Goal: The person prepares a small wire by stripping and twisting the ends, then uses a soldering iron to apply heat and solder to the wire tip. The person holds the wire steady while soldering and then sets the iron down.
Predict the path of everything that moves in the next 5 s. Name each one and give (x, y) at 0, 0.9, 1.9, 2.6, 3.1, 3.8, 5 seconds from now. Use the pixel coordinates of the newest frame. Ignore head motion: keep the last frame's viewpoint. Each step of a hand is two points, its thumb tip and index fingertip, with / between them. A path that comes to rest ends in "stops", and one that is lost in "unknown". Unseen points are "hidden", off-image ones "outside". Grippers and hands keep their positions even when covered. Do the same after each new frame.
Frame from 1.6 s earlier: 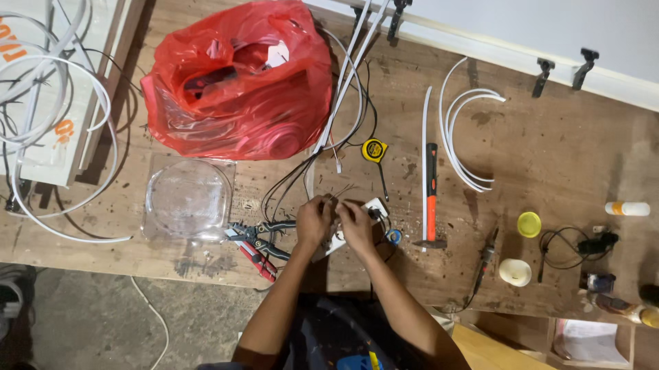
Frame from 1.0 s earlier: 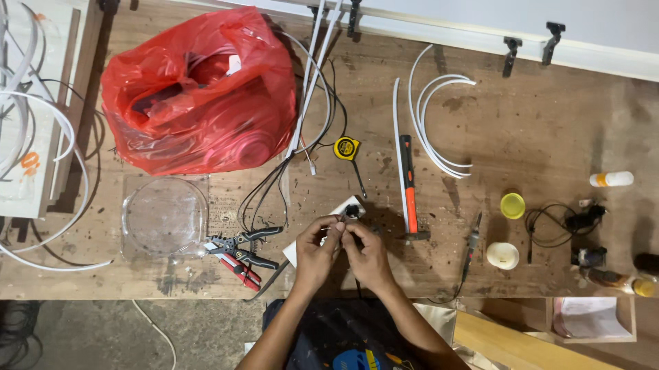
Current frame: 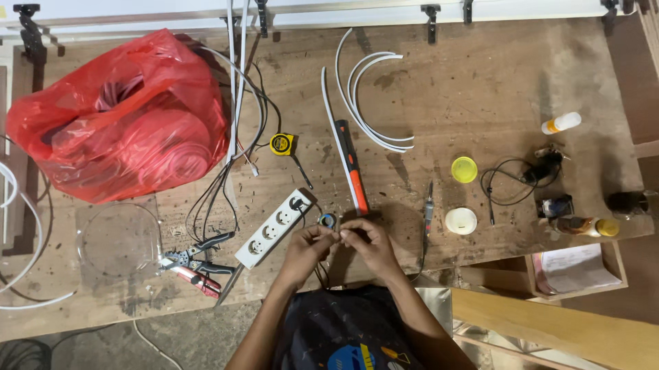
small thin wire: (338, 233) (385, 230) (402, 232) (402, 238) (404, 251) (413, 238) (430, 237)
left hand: (338, 234)/(339, 237) (394, 237)/(395, 240) (408, 236)/(407, 239) (405, 243)/(402, 246) (405, 255)/(406, 261) (416, 234)/(414, 238) (432, 241)/(433, 236)
right hand: (342, 231)/(340, 227) (389, 227)/(385, 225) (410, 224)/(404, 223) (409, 236)/(403, 236) (412, 249)/(409, 255) (419, 236)/(414, 237) (436, 234)/(430, 236)

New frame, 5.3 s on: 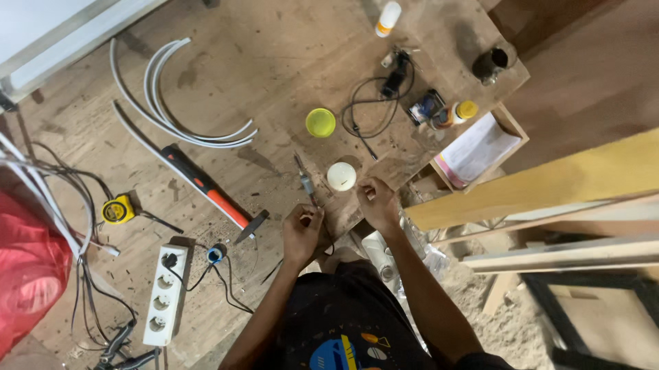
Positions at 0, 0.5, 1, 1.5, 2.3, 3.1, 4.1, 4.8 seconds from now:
small thin wire: (315, 214) (322, 201) (324, 199) (324, 195) (325, 193) (321, 187) (324, 193) (328, 199)
thin flux applicator stick: (346, 182) (344, 183) (342, 174) (343, 172) (347, 177) (337, 179) (335, 191) (337, 196)
left hand: (319, 209)/(319, 213) (325, 199)/(325, 202) (327, 196)/(326, 199) (328, 193)/(327, 195) (327, 194)/(326, 197) (323, 184)/(327, 190) (319, 192)/(321, 202) (335, 206)/(330, 217)
right hand: (357, 188)/(358, 186) (349, 184)/(349, 181) (346, 180)/(349, 180) (346, 179)/(350, 180) (349, 181)/(350, 179) (344, 182)/(340, 178) (342, 195)/(342, 191) (343, 197)/(339, 193)

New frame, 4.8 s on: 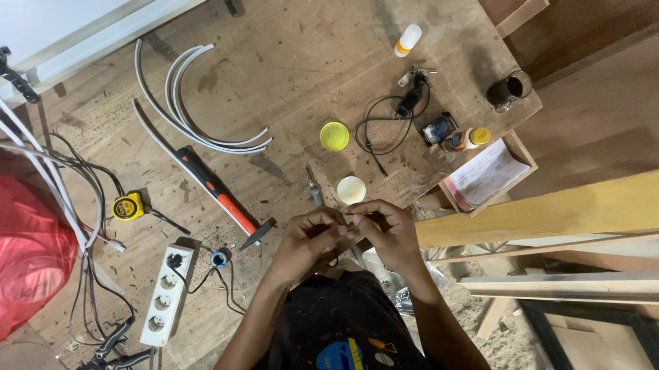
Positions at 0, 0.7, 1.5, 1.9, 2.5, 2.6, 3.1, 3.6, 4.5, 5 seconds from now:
small thin wire: (343, 218) (335, 223) (329, 222) (326, 224) (327, 223) (323, 221) (318, 225) (313, 224) (311, 229) (282, 242)
thin flux applicator stick: (349, 214) (342, 219) (338, 218) (335, 221) (336, 221) (346, 211) (358, 205) (355, 205) hidden hidden
left hand: (349, 226)/(343, 236) (338, 229)/(335, 241) (325, 218)/(326, 233) (325, 221)/(326, 231) (326, 222)/(327, 233) (322, 219)/(324, 227) (318, 223)/(319, 230) (316, 223)/(317, 230) (312, 225)/(316, 232) (285, 239)/(295, 248)
right hand: (356, 217)/(353, 212) (342, 226)/(339, 221) (343, 224)/(338, 221) (344, 225)/(340, 221) (347, 221)/(343, 219) (352, 214)/(348, 210) (361, 207)/(362, 203) (357, 211)/(361, 205) (356, 240)/(376, 217) (314, 225)/(323, 217)

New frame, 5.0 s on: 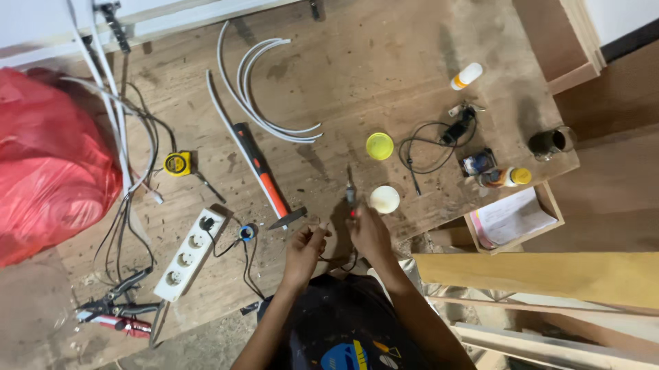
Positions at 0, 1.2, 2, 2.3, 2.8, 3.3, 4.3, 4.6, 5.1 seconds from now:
small thin wire: (320, 227) (274, 246) (198, 294) (191, 296) (196, 289) (198, 285) (208, 275) (195, 275) (179, 280)
grey soldering iron: (351, 201) (218, 285) (211, 292) (213, 290) (217, 286) (216, 284) (218, 284) (211, 288) (167, 322)
left hand: (324, 225)/(330, 236) (276, 249)/(274, 248) (208, 293)/(210, 293) (201, 295)/(202, 295) (203, 289)/(206, 289) (205, 285)/(208, 284) (218, 276)/(209, 275) (190, 283)/(198, 278) (179, 283)/(187, 291)
right hand: (347, 221)/(356, 217) (281, 266)/(275, 246) (282, 253)/(273, 255) (281, 252)/(272, 255) (284, 250)/(275, 251) (283, 249)/(274, 249) (287, 250)/(276, 248) (285, 252)/(273, 247) (273, 274)/(264, 267)

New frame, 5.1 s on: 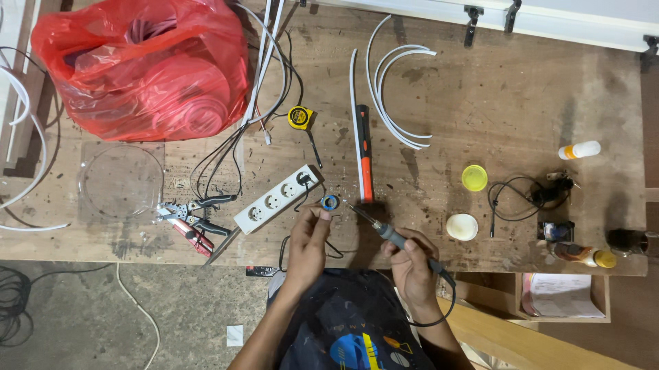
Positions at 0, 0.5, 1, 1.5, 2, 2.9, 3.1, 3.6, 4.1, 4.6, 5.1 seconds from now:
small thin wire: (326, 212) (334, 214) (336, 215) (336, 214) (337, 212) (338, 211) (338, 211) (338, 212) (339, 212) (343, 217) (353, 230)
grey soldering iron: (391, 235) (393, 246) (391, 246) (391, 246) (391, 244) (395, 240) (395, 240) (395, 239) (392, 240) (398, 239) (402, 246)
left hand: (326, 214)/(328, 224) (332, 214)/(333, 223) (333, 216)/(333, 224) (335, 214)/(333, 224) (335, 214)/(334, 222) (336, 211)/(335, 221) (336, 211)/(334, 221) (336, 211)/(334, 224) (336, 213)/(333, 224) (344, 218)/(344, 226) (354, 230)/(360, 231)
right hand: (408, 242)/(397, 233) (402, 254)/(398, 243) (401, 253)/(396, 244) (400, 252)/(397, 243) (399, 250)/(396, 240) (411, 238)/(396, 240) (411, 238)/(396, 239) (412, 238)/(397, 242) (407, 241)/(396, 240) (411, 241)/(400, 239) (415, 242)/(407, 249)

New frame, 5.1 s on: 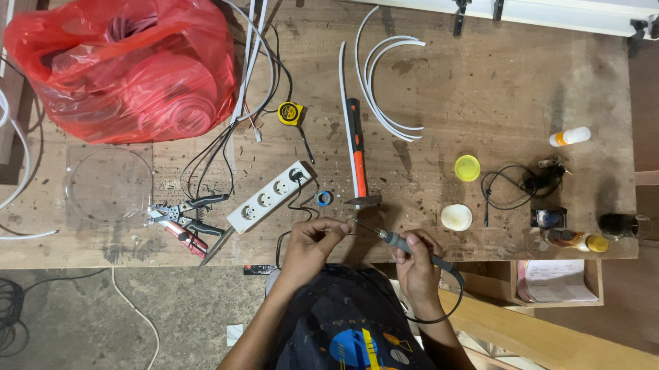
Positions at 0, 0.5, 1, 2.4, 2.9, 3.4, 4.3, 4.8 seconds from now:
small thin wire: (346, 227) (345, 227) (343, 224) (346, 222) (344, 218) (344, 216) (344, 211) (339, 202)
grey soldering iron: (396, 241) (394, 242) (392, 240) (396, 239) (394, 235) (393, 233) (393, 227) (394, 232)
left hand: (347, 226)/(354, 228) (347, 227)/(352, 230) (345, 224)/(350, 230) (347, 222)/(352, 225) (342, 217)/(349, 220) (342, 215)/(349, 216) (341, 210)/(345, 214) (337, 201)/(337, 216)
right hand: (409, 236)/(402, 243) (407, 237)/(399, 242) (405, 237)/(397, 240) (410, 231)/(399, 234) (407, 228)/(396, 232) (404, 227)/(394, 229) (408, 222)/(398, 223) (408, 232)/(397, 231)

